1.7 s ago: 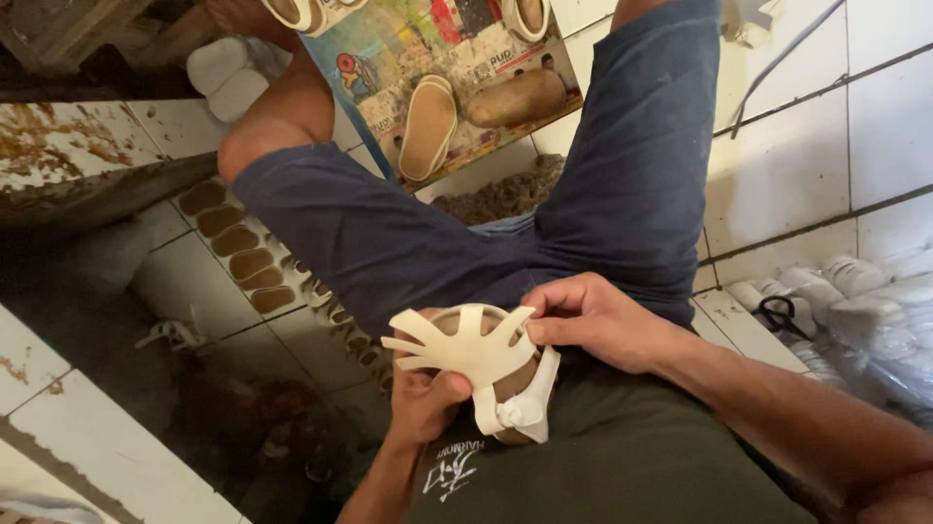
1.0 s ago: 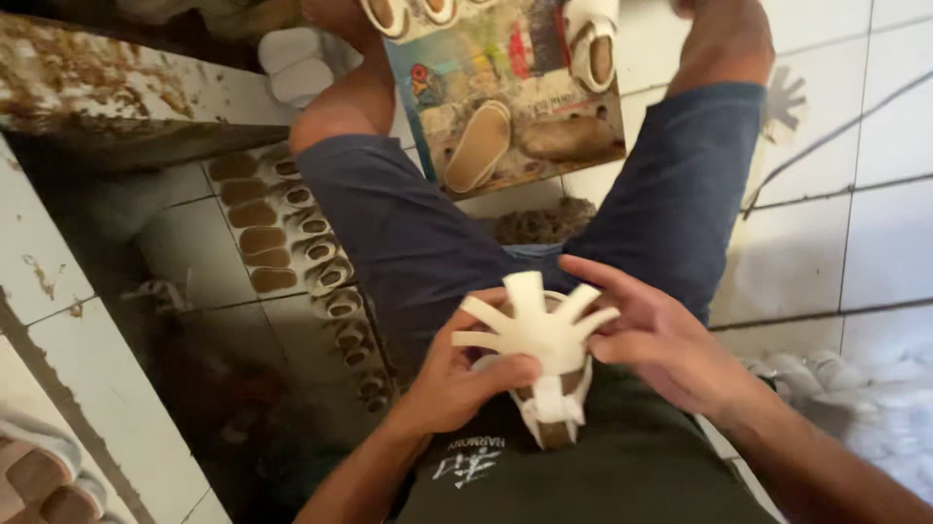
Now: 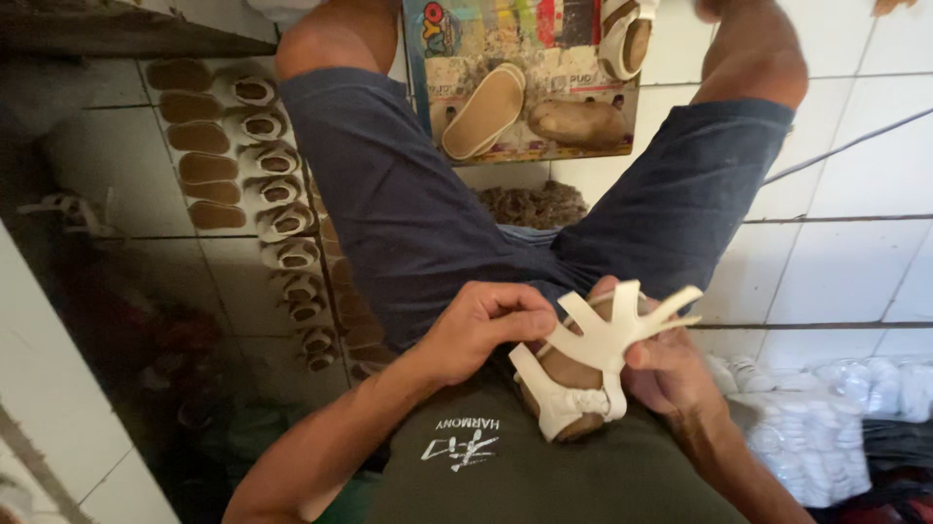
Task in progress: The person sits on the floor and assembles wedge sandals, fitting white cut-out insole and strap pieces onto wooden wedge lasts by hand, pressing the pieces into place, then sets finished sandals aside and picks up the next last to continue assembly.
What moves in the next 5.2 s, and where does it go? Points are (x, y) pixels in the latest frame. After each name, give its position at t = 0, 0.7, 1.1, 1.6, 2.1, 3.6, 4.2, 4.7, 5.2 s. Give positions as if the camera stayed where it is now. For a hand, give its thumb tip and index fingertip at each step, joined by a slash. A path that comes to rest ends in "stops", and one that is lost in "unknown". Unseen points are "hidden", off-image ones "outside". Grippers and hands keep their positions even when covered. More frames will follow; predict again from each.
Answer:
white strapped sandal on wooden last: (583, 367) (551, 322) (544, 320) (579, 363) (590, 408) (562, 372) (563, 382) (565, 397) (553, 389)
left hand: (543, 320)/(552, 327) (510, 288)/(534, 265) (510, 287)/(527, 269) (543, 322)/(548, 327) (564, 378)/(592, 348) (558, 366)/(552, 316) (555, 378)/(548, 323) (554, 416)/(553, 358) (556, 392)/(544, 327)
right hand: (634, 351)/(594, 296) (586, 297)/(552, 255) (577, 305)/(551, 258) (634, 352)/(595, 307) (632, 422)/(601, 382) (566, 296)/(581, 307) (593, 316)/(599, 296) (620, 383)/(590, 352) (601, 373)/(558, 338)

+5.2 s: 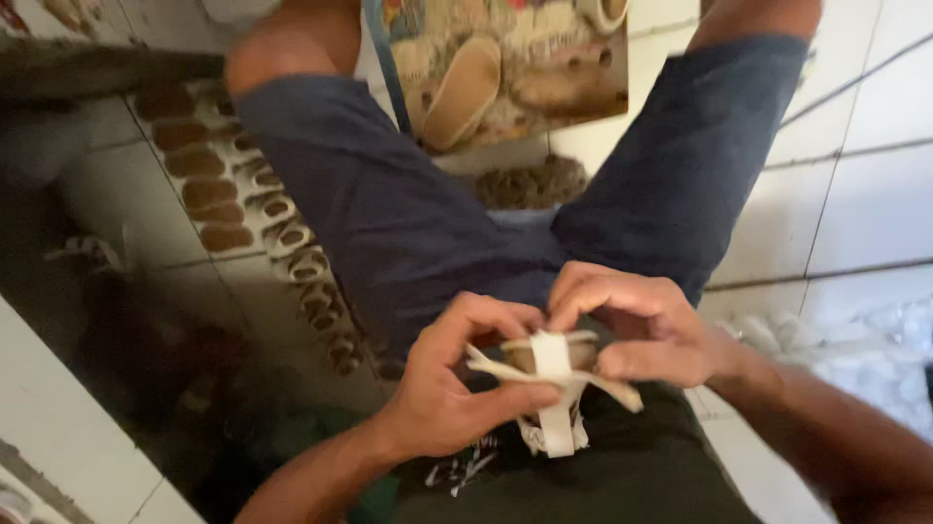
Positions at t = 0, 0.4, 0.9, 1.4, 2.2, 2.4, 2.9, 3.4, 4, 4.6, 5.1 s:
white strapped sandal on wooden last: (551, 390) (512, 358) (513, 363) (538, 406) (532, 366) (536, 372) (568, 418) (567, 369) (558, 384) (539, 388) (552, 374)
left hand: (554, 394)/(534, 323) (479, 343)/(474, 289) (476, 350)/(469, 296) (509, 412)/(507, 344) (515, 355)/(514, 299) (520, 367)/(517, 306) (566, 428)/(566, 348) (530, 343)/(530, 328) (541, 334)/(578, 223) (504, 326)/(514, 326) (528, 313)/(546, 274)
right hand: (601, 368)/(554, 331) (547, 304)/(532, 289) (545, 293)/(542, 296) (574, 357)/(435, 291) (573, 294)/(567, 296) (559, 299)/(555, 309) (605, 371)/(527, 239) (604, 349)/(602, 234) (604, 374)/(585, 226) (570, 384)/(544, 229) (574, 365)/(554, 225)

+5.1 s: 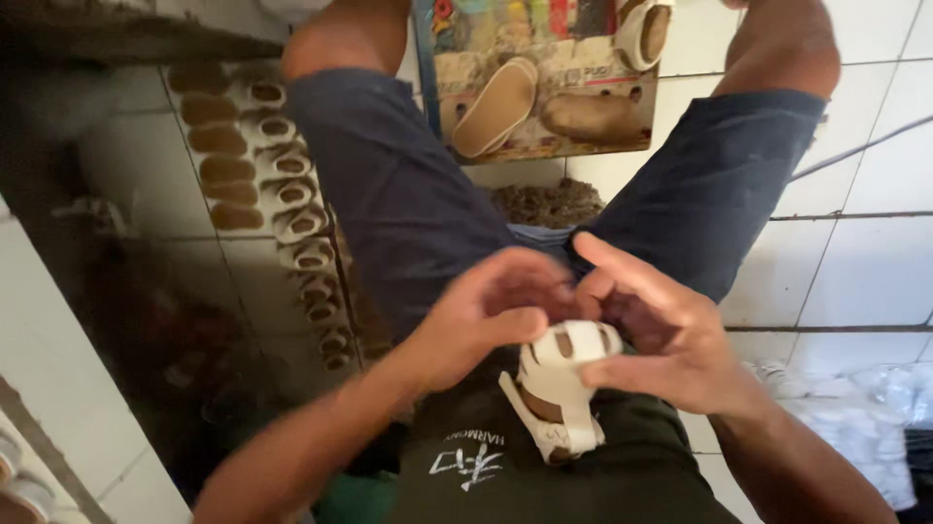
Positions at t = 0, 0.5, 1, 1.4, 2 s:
white strapped sandal on wooden last: (563, 387) (517, 286) (524, 212) (528, 220) (538, 238)
left hand: (547, 326)/(565, 291) (507, 253)/(528, 228) (497, 190)/(509, 171) (510, 224)/(496, 176) (535, 227)/(531, 191)
right hand: (586, 381)/(583, 245) (556, 295)/(585, 190) (547, 255)/(581, 196) (548, 289)/(587, 234) (585, 278)/(579, 239)

